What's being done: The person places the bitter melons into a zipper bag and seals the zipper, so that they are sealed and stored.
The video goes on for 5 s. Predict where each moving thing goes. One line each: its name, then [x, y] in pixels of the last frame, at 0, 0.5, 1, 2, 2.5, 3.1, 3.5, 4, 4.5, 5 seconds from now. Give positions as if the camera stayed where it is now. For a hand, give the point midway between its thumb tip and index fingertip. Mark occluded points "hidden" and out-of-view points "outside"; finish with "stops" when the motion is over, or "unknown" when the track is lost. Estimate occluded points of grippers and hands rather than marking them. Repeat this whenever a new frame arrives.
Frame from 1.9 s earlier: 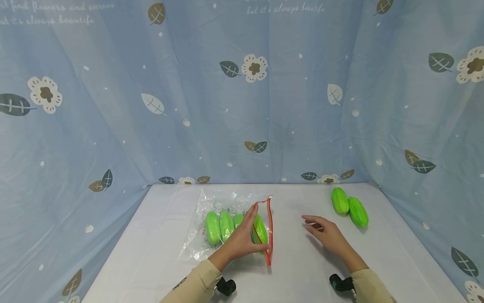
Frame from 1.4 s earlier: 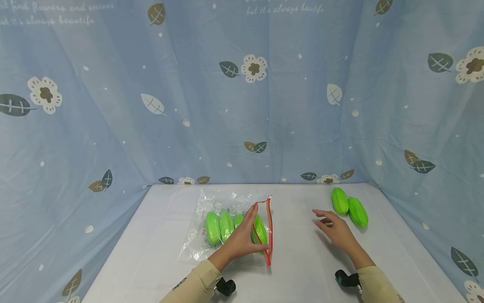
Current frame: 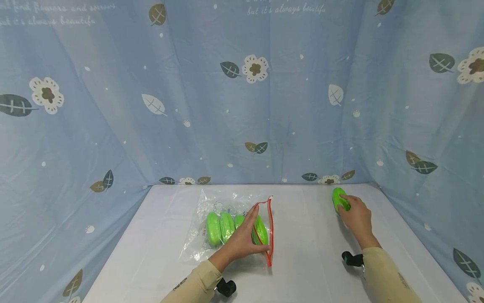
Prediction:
green bitter melon: [341, 200] [340, 200] [340, 201] [328, 214] [317, 222] [308, 233] [308, 233] [308, 233] [305, 235] [304, 235]
right hand: [340, 203] [341, 203] [338, 205] [326, 220] [316, 230] [306, 239] [307, 236] [306, 238] stops

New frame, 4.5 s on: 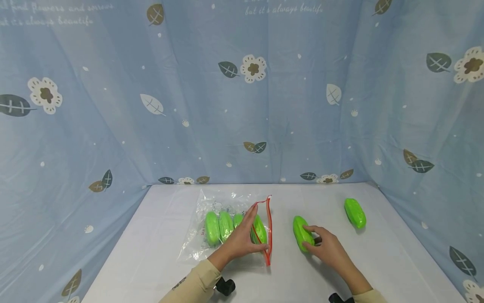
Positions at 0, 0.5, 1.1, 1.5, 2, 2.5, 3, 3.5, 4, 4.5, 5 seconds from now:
green bitter melon: [303, 234] [302, 234] [302, 235] [302, 234] [297, 234] [291, 234] [285, 234] [279, 233] [275, 229] stops
right hand: [301, 238] [302, 239] [301, 238] [300, 238] [296, 238] [289, 239] [283, 240] [277, 238] [273, 233] stops

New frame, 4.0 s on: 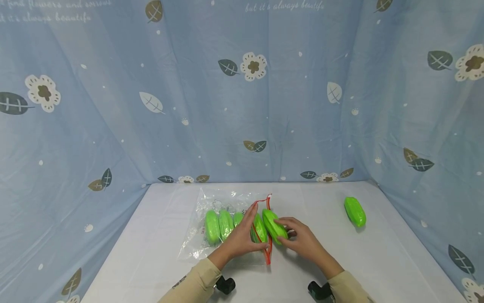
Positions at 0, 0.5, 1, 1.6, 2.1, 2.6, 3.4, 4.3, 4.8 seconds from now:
green bitter melon: [275, 227] [273, 226] [272, 227] [270, 227] [266, 228] [262, 230] stops
right hand: [273, 231] [271, 230] [272, 229] [270, 229] [267, 230] [262, 231] stops

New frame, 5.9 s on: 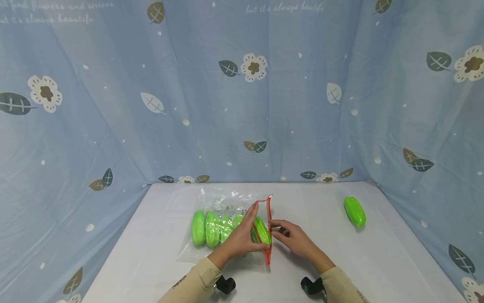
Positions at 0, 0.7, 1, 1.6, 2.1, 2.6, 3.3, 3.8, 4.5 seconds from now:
right hand: [269, 230] [283, 230] [292, 229] [307, 228] [321, 227] [333, 225] [351, 217] [358, 214] [358, 214]

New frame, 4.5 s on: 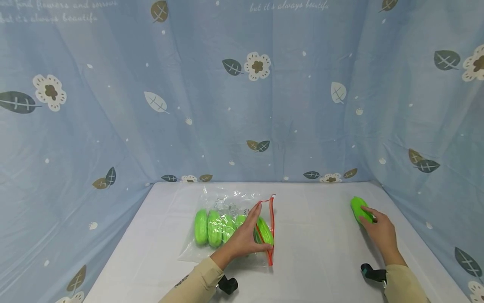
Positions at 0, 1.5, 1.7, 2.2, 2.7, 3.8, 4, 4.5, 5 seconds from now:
green bitter melon: [361, 211] [334, 221] [329, 223] [319, 229] [311, 233] [299, 239] stops
right hand: [362, 215] [334, 228] [329, 230] [319, 236] [310, 240] [298, 246] [297, 247] [297, 246] [294, 245]

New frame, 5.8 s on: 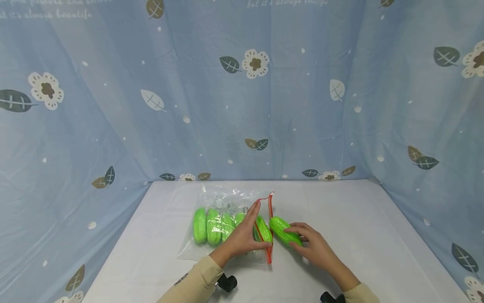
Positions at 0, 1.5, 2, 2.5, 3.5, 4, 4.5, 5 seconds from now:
green bitter melon: [286, 232] [282, 240] [281, 228] [276, 221] [269, 214] [264, 212] [259, 211] [257, 211]
right hand: [284, 240] [283, 247] [281, 235] [276, 226] [267, 217] stops

